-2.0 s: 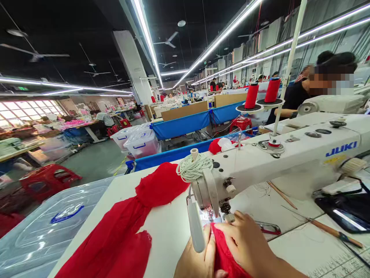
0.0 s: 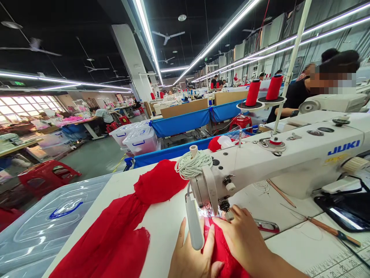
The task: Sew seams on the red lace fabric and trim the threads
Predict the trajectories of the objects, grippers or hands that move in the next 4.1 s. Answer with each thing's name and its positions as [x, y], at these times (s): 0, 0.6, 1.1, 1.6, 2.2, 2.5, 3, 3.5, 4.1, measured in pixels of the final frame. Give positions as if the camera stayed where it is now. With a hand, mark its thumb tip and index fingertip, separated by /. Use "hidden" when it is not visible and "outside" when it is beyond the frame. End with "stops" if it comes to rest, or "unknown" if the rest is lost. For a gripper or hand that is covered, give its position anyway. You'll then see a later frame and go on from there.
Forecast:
red lace fabric piece: [223, 253] [222, 254] [222, 254] [223, 253] [224, 251] [224, 251] [223, 253] [224, 262] outside
red and silver thread snips: [267, 226] [267, 226] [267, 226] [267, 226] [257, 219] stops
left hand: [213, 260]/[212, 227] [216, 262]/[212, 226] [215, 259]/[212, 225] outside/[213, 224] [227, 277]/[213, 227] [219, 277]/[213, 229] outside/[213, 230] outside/[213, 230] [230, 275]/[217, 232]
right hand: [227, 225]/[220, 230] [226, 225]/[219, 229] [227, 224]/[220, 229] [225, 224]/[218, 227] [222, 227]/[223, 232] [222, 233]/[216, 222] [225, 227]/[219, 236] [225, 230]/[222, 239] [228, 234]/[221, 237]

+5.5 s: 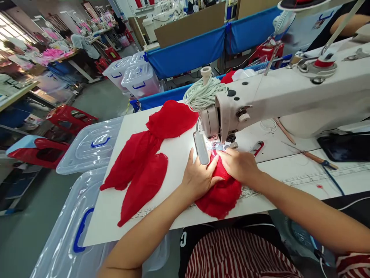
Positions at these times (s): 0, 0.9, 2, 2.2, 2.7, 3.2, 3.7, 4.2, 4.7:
red lace fabric piece: [220, 190] [216, 166] [218, 188] stops
left hand: [223, 178]/[218, 156] [211, 165]/[217, 157] [222, 174]/[218, 153] stops

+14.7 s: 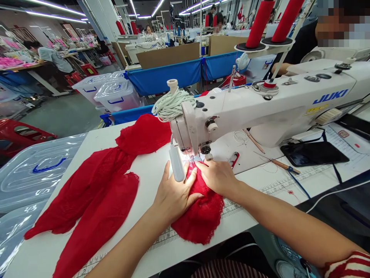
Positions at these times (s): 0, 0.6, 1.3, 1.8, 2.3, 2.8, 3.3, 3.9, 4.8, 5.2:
red lace fabric piece: [199, 209] [201, 216] [199, 217] [198, 212] stops
left hand: [201, 193]/[195, 170] [204, 202]/[195, 177] [196, 192]/[190, 183] [192, 180]/[190, 165] [192, 182]/[190, 166] [192, 183]/[190, 165] [192, 183]/[193, 164] [188, 175]/[190, 163] [189, 171]/[187, 170] [188, 173]/[188, 170]
right hand: [203, 169]/[199, 168] [202, 176]/[201, 177] [200, 179]/[198, 177] [203, 178]/[197, 175] [202, 179]/[198, 176] [202, 178]/[200, 178] [202, 176]/[200, 177] [203, 174]/[198, 172] [203, 172]/[200, 174] [204, 174]/[206, 180]

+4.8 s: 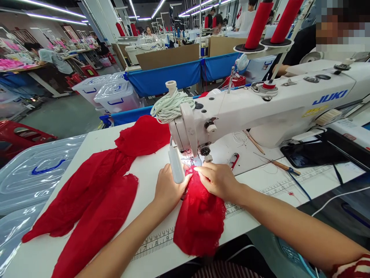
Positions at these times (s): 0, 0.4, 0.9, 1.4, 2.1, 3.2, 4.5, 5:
left hand: [188, 173]/[187, 172] [188, 175]/[188, 171] [188, 173]/[189, 172] [192, 180]/[194, 174] [199, 187]/[195, 173] [198, 190]/[196, 174] unknown
right hand: [203, 174]/[199, 176] [203, 175]/[205, 182] [204, 174]/[202, 178] [203, 175]/[199, 175] [201, 174]/[196, 172] [203, 174]/[198, 172] stops

